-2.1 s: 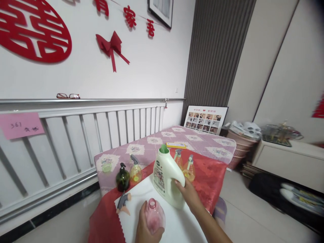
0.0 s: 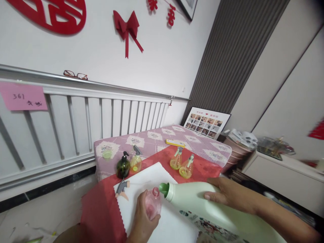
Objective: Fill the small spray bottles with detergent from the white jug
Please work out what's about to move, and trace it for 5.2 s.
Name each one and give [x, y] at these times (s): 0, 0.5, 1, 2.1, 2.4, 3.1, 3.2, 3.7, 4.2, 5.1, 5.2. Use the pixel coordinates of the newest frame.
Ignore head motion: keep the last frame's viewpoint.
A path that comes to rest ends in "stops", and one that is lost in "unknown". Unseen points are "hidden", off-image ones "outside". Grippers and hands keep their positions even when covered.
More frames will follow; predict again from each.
white detergent jug with green spout: [223, 213] hidden hidden [218, 207] [218, 207] stops

